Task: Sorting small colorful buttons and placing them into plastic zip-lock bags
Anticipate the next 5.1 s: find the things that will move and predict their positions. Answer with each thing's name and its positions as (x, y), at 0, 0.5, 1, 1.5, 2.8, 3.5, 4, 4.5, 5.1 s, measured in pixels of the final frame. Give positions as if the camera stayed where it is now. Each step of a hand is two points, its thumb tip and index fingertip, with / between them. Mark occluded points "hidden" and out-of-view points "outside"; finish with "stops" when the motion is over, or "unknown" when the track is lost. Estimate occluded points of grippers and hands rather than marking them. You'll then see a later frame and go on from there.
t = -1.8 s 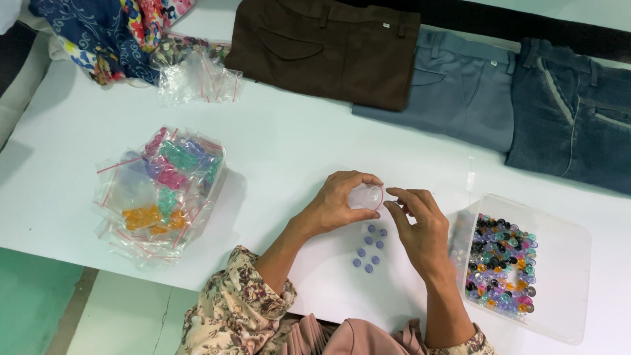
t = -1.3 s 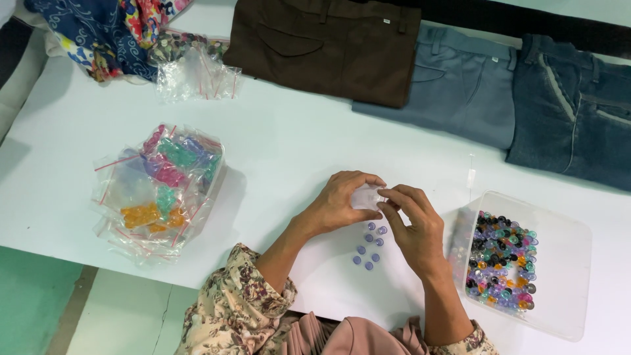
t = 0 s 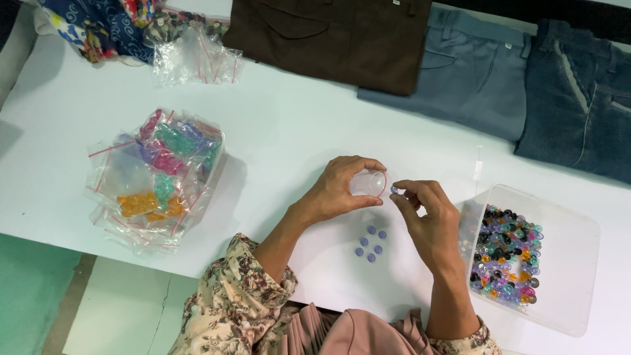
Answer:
small clear zip-lock bag: (368, 183) (368, 185) (369, 187) (358, 175) (368, 185) (364, 181) (364, 181) (365, 183) (367, 187)
purple button: (364, 242) (364, 242) (364, 242) (364, 242) (364, 242) (364, 242) (364, 240) (388, 206) (380, 192)
left hand: (382, 207)/(384, 169) (383, 209)/(386, 171) (386, 210)/(387, 173) (372, 197)/(371, 160) (382, 209)/(384, 172) (378, 206)/(380, 168) (377, 204)/(378, 167) (379, 207)/(380, 170) (382, 210)/(385, 175)
right hand: (395, 196)/(398, 187) (389, 196)/(392, 185) (389, 195)/(387, 187) (378, 236)/(373, 224) (392, 199)/(393, 191) (390, 203)/(390, 199) (370, 246)/(361, 238) (389, 214)/(388, 200) (392, 200)/(393, 189)

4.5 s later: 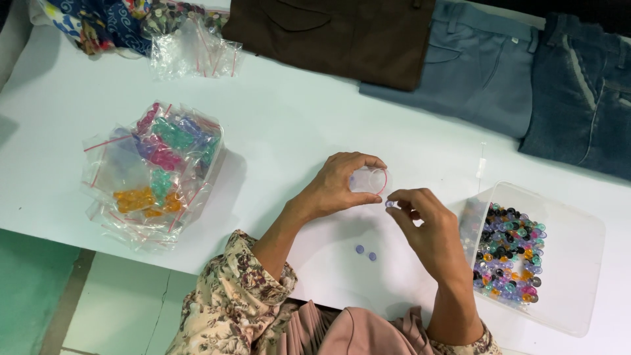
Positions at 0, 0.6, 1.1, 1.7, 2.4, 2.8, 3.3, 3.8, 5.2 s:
small clear zip-lock bag: (368, 180) (369, 185) (372, 188) (364, 178) (373, 189) (373, 192) (374, 193) (377, 184) (398, 180)
purple button: (390, 204) (382, 190) hidden hidden hidden hidden hidden hidden hidden
purple button: (360, 248) (360, 248) (360, 248) (360, 248) (401, 205) (399, 202) hidden hidden hidden
purple button: (373, 256) (373, 256) (373, 256) (370, 259) (404, 206) (402, 203) hidden hidden hidden
left hand: (382, 205)/(383, 167) (385, 209)/(387, 172) (386, 213)/(390, 176) (375, 201)/(377, 166) (386, 215)/(389, 178) (386, 217)/(391, 180) (387, 219)/(392, 182) (388, 203)/(396, 174) (374, 169)/(376, 145)
right hand: (391, 213)/(390, 198) (395, 199)/(396, 187) (396, 193)/(397, 182) (365, 263)/(359, 242) (396, 208)/(397, 199) (395, 204)/(399, 194) (397, 202)/(398, 194) (411, 194)/(416, 182) (393, 184)/(399, 182)

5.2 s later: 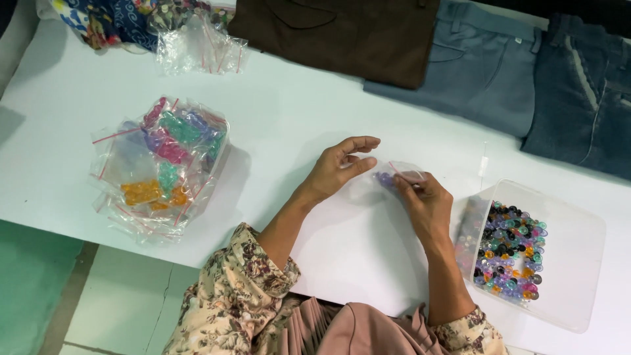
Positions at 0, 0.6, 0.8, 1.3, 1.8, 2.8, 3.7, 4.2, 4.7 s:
left hand: (376, 164)/(377, 141) (390, 199)/(390, 184) (393, 206)/(388, 196) (391, 193)/(388, 188) (391, 207)/(381, 200) (394, 196)/(382, 198) (393, 186)/(389, 186) (390, 187)/(387, 186) (398, 200)/(393, 195)

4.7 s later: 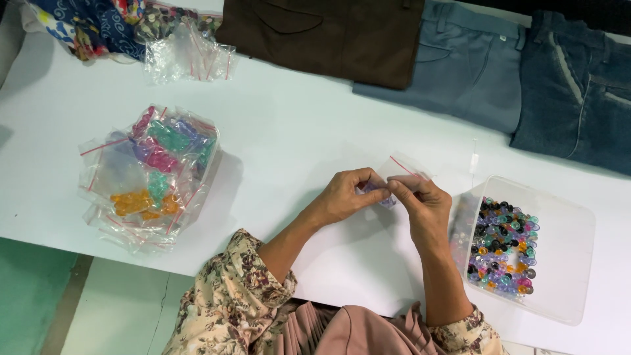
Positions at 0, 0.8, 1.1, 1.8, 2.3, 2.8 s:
small clear zip-lock bag: (394, 179) (398, 186) (398, 168) (400, 168) (389, 173) (384, 181)
left hand: (390, 198)/(386, 194) (386, 188)/(387, 185) (378, 172)/(383, 171) (384, 180)/(384, 176) (383, 182)/(381, 180) (381, 180)/(379, 178)

